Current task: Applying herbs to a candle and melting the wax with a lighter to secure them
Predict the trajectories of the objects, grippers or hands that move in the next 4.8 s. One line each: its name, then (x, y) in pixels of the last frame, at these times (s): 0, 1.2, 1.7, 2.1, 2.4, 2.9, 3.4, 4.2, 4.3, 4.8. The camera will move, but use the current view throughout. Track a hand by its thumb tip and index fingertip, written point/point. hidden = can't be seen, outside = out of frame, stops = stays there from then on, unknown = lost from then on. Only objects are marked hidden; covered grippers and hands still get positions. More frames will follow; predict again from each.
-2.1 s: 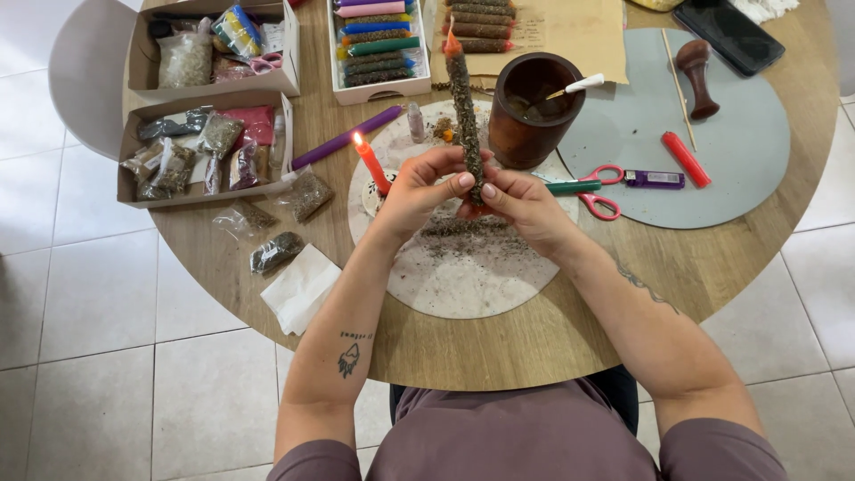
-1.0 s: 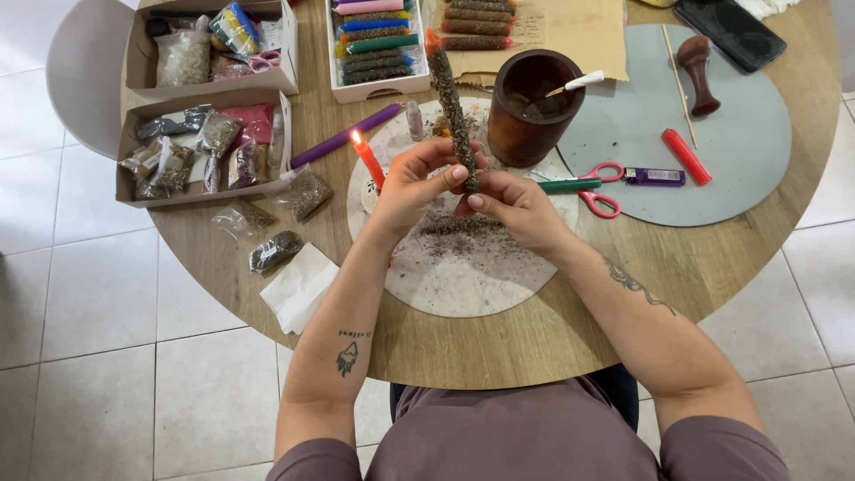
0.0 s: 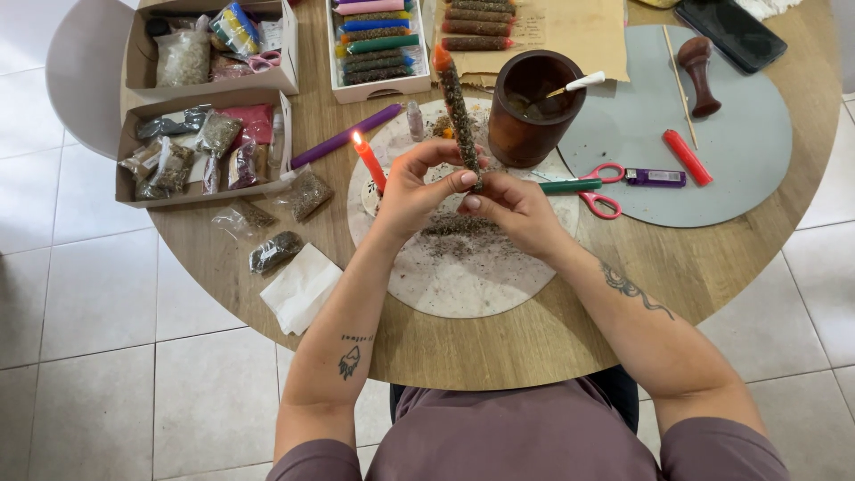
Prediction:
left hand: (475, 170)/(467, 147) (474, 183)/(481, 159) (466, 184)/(475, 158) (465, 182)/(476, 157) (469, 184)/(478, 157) (472, 183)/(477, 160) (478, 185)/(479, 162) (469, 179)/(480, 154) stops
right hand: (466, 201)/(463, 191) (481, 199)/(467, 198) (486, 199)/(465, 203) (483, 199)/(464, 198) (483, 204)/(467, 202) (481, 197)/(463, 198) (480, 200)/(463, 198) (483, 194)/(465, 196) (487, 195)/(465, 198) (481, 205)/(467, 199)

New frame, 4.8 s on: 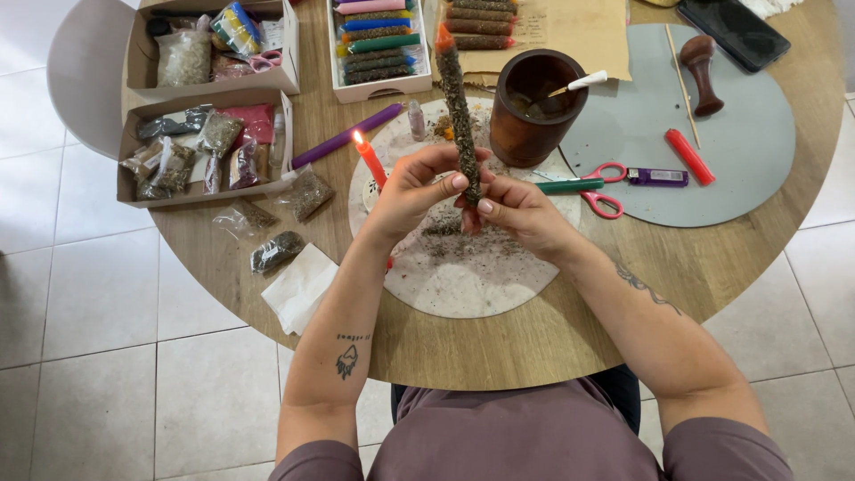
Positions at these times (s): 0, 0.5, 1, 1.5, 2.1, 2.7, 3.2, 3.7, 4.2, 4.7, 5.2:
right hand: (481, 203)/(467, 198) (488, 190)/(473, 189) (488, 184)/(470, 184) (497, 175)/(467, 186) (482, 192)/(462, 192) (483, 191)/(463, 181) (483, 190)/(464, 192) (487, 186)/(468, 187) (489, 191)/(473, 185) (491, 187)/(468, 180) (494, 179)/(471, 170)

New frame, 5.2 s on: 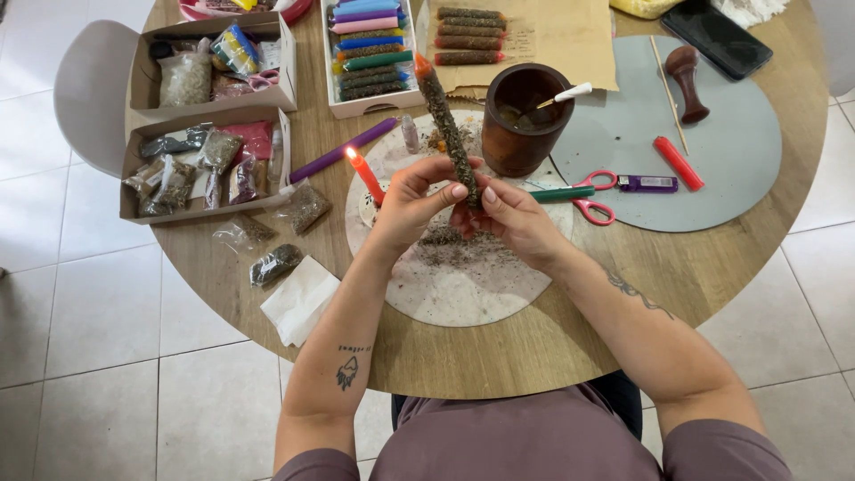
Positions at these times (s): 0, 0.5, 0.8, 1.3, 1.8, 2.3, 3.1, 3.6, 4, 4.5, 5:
herb-coated orange candle: (448, 130) (457, 142) (457, 142) (447, 137) (451, 134) (453, 141) (438, 149) (438, 156) (432, 158) (427, 158) (426, 160)
left hand: (466, 187)/(472, 166) (473, 190)/(470, 174) (485, 196)/(479, 179) (459, 174)/(469, 158) (464, 168)/(471, 150) (463, 169)/(476, 151) (438, 158)/(455, 151) (440, 159)/(457, 152) (427, 153)/(445, 140) (420, 150)/(438, 137) (416, 149)/(431, 128)
right hand: (485, 191)/(463, 183) (487, 189)/(472, 171) (489, 187)/(475, 171) (470, 197)/(456, 184) (457, 205)/(456, 178) (457, 206)/(456, 181) (452, 213)/(450, 189) (447, 216)/(440, 198) stops

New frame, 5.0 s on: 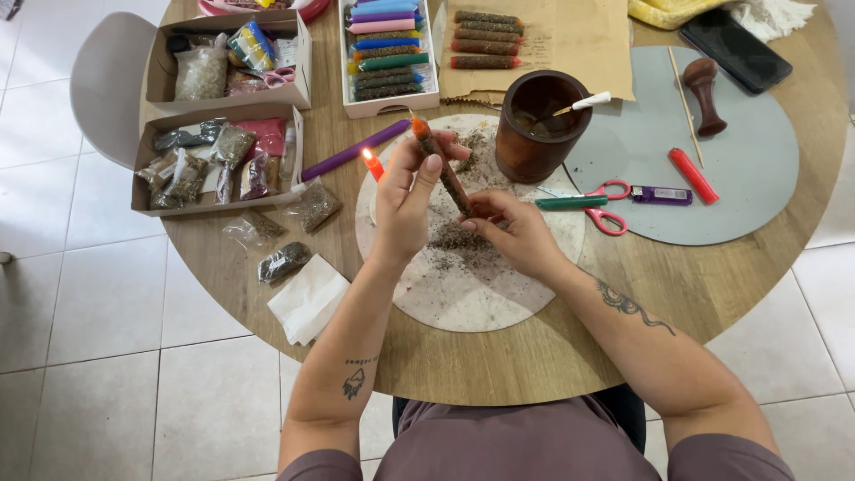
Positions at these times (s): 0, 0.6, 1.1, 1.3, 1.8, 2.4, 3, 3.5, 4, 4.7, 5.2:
left hand: (435, 156)/(450, 136) (436, 157)/(452, 142) (438, 156)/(449, 133) (447, 162)/(453, 135) (448, 164)/(457, 137) (436, 162)/(455, 149) (419, 152)/(441, 137) (459, 165)/(434, 111) (454, 164)/(447, 129) (430, 153)/(446, 128) (423, 151)/(444, 135)

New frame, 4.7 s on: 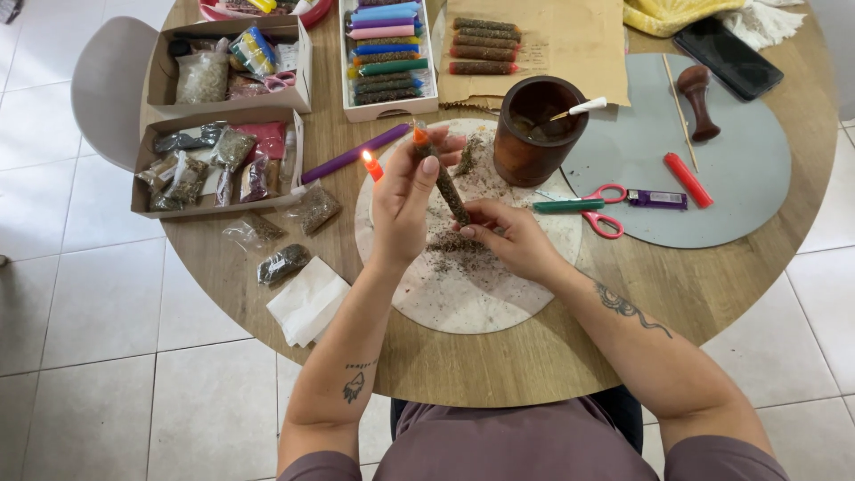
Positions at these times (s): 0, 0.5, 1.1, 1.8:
left hand: (431, 157)/(447, 132) (424, 155)/(445, 139) (413, 155)/(437, 146) (417, 156)/(436, 143)
right hand: (455, 232)/(456, 210) (460, 228)/(452, 214) (461, 232)/(445, 224) (467, 229)/(449, 224)

